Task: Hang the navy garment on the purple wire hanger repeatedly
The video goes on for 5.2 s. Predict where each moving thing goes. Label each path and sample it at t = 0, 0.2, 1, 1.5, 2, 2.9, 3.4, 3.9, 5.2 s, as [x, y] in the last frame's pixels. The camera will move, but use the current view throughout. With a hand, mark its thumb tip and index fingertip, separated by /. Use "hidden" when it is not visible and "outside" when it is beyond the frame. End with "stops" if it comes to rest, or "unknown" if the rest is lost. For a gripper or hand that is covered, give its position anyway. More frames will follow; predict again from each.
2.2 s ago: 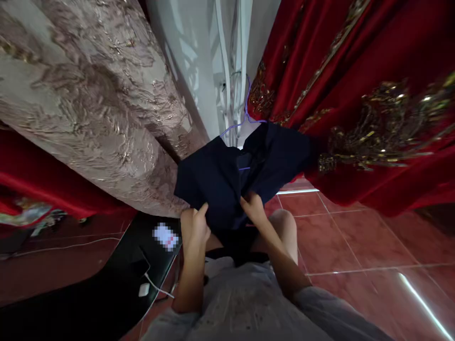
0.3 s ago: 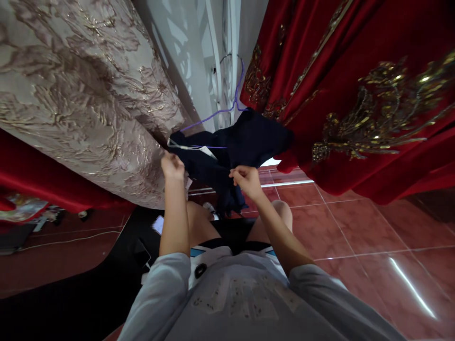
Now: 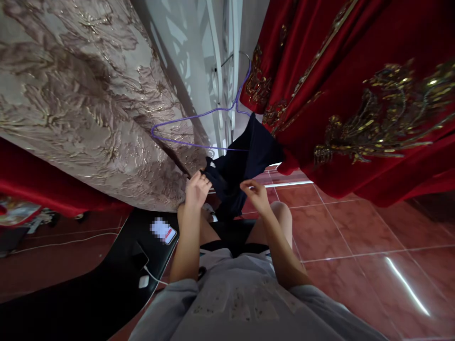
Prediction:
navy garment: [242, 166] [242, 179] [228, 184] [249, 186] [252, 188] [241, 184] [263, 178] [244, 167] [236, 175]
purple wire hanger: [235, 107] [235, 107] [235, 107] [235, 107] [235, 107] [239, 109] [237, 109] [239, 110] [220, 115]
left hand: [203, 171]/[204, 175] [226, 174]/[227, 174] [195, 188]/[191, 189] [188, 166]/[182, 166] unknown
right hand: [240, 186]/[240, 185] [227, 197]/[229, 179] [246, 152]/[250, 158] [257, 163]/[265, 170] [264, 163]/[272, 171] [286, 158]/[306, 129] [307, 131]/[303, 135] [322, 121]/[291, 138] [282, 165]/[274, 169]

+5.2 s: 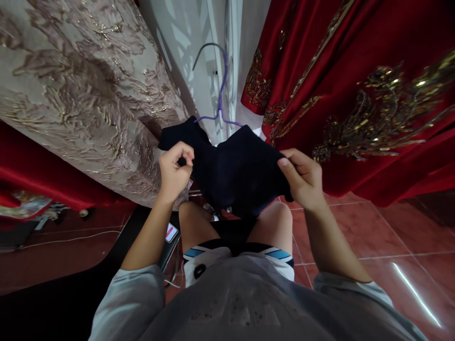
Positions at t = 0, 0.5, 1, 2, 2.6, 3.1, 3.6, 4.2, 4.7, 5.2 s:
navy garment: [235, 170] [220, 203] [224, 167] [235, 164] [236, 164] [233, 162] [234, 168] [239, 155] [239, 159] [235, 171]
purple wire hanger: [220, 114] [198, 200] [196, 106] [219, 112] stops
left hand: [193, 162]/[193, 162] [194, 212]/[201, 216] [183, 157]/[181, 141] [233, 189]/[227, 187] [229, 194]/[221, 191] [239, 194]/[236, 199] [231, 156]/[234, 148] [159, 147]/[168, 149] [186, 148]/[180, 135] [198, 175]/[201, 174]
right hand: [278, 161]/[272, 166] [237, 185]/[235, 155] [276, 102]/[280, 127] [231, 194]/[231, 202] [233, 191]/[235, 199] [242, 148]/[241, 157] [238, 148]/[242, 160] [224, 174]/[230, 181] [228, 179]/[232, 186] [237, 179]/[238, 186]

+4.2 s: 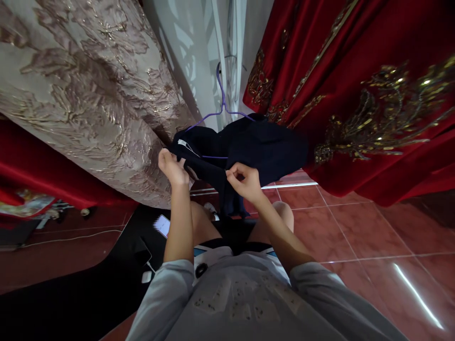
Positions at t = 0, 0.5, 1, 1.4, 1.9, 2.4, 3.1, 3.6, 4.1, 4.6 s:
navy garment: [242, 154] [241, 158] [238, 170] [235, 208] [231, 200] [229, 186] [226, 181] [227, 183] stops
left hand: [162, 145]/[171, 148] [189, 146]/[183, 134] [200, 174]/[203, 173] [237, 176]/[239, 172] [220, 210]/[209, 212] [198, 187]/[197, 192] [175, 166]/[172, 171] [179, 172]/[178, 174] [175, 166]/[175, 165] [178, 174]/[178, 175]
right hand: [227, 173]/[232, 180] [231, 178]/[235, 184] [239, 178]/[240, 185] [225, 192]/[227, 183] [239, 192]/[240, 192] [231, 155]/[225, 148] [250, 157]/[256, 164] [252, 156]/[258, 163] [252, 160]/[257, 166] [256, 158]/[263, 165]

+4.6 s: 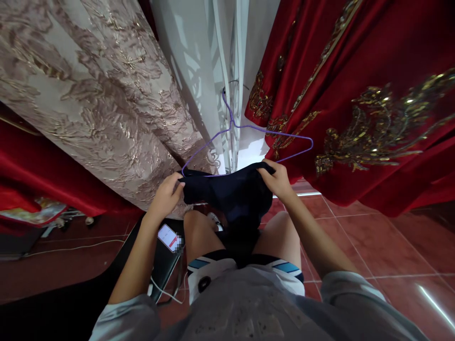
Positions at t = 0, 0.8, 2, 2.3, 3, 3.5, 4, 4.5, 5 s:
navy garment: [235, 192] [233, 191] [248, 177] [250, 176] [227, 216] [201, 222] [232, 174] [235, 162] [239, 180]
purple wire hanger: [232, 124] [231, 125] [229, 125] [231, 124] [200, 177] [206, 181] [257, 118] [246, 93] [242, 120]
left hand: [184, 183]/[184, 184] [195, 155]/[206, 144] [200, 148]/[206, 144] [201, 148]/[200, 155] [211, 159]/[209, 170] [232, 180]/[239, 168] [183, 173]/[199, 171] [201, 175]/[198, 167] [202, 185]/[195, 176]
right hand: [259, 168]/[265, 175] [263, 178]/[258, 159] unknown

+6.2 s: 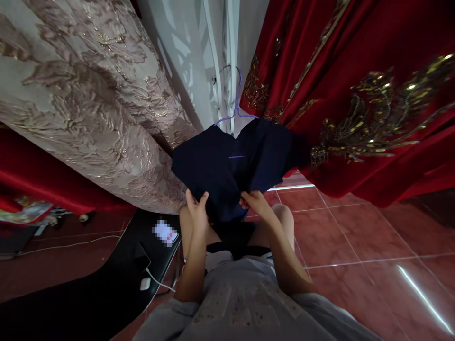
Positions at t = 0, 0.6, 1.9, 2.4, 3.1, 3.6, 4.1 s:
navy garment: [236, 169] [237, 163] [236, 164] [246, 154] [253, 155] [241, 178] [231, 190]
right hand: [237, 192]/[240, 204] [237, 183]/[237, 192] [249, 156]/[248, 168] [239, 164]/[242, 175] [249, 175]/[248, 184] [227, 190]/[229, 179] [238, 149]/[236, 149]

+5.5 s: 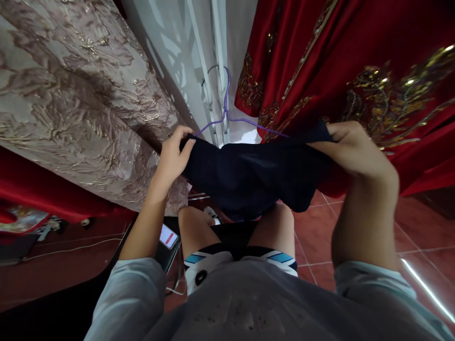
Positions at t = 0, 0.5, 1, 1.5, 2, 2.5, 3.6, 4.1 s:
navy garment: [249, 173] [236, 170] [237, 173] [211, 211] [233, 161] [231, 172] [223, 173] [226, 170]
purple wire hanger: [226, 117] [225, 115] [209, 117] [186, 189] [202, 93] [212, 119] stops
left hand: [194, 142]/[197, 136] [186, 141]/[191, 140] [199, 146]/[207, 130] [189, 198]/[189, 206] [201, 174]/[206, 159] [222, 191]/[223, 187] [231, 192]/[233, 194] [201, 144]/[202, 143]
right hand: [294, 140]/[293, 146] [296, 122]/[277, 137] [275, 177]/[272, 163] [243, 184]/[236, 175] [294, 100]/[305, 123] [274, 169]/[278, 173] [225, 140]/[225, 156] [227, 162]/[232, 173]

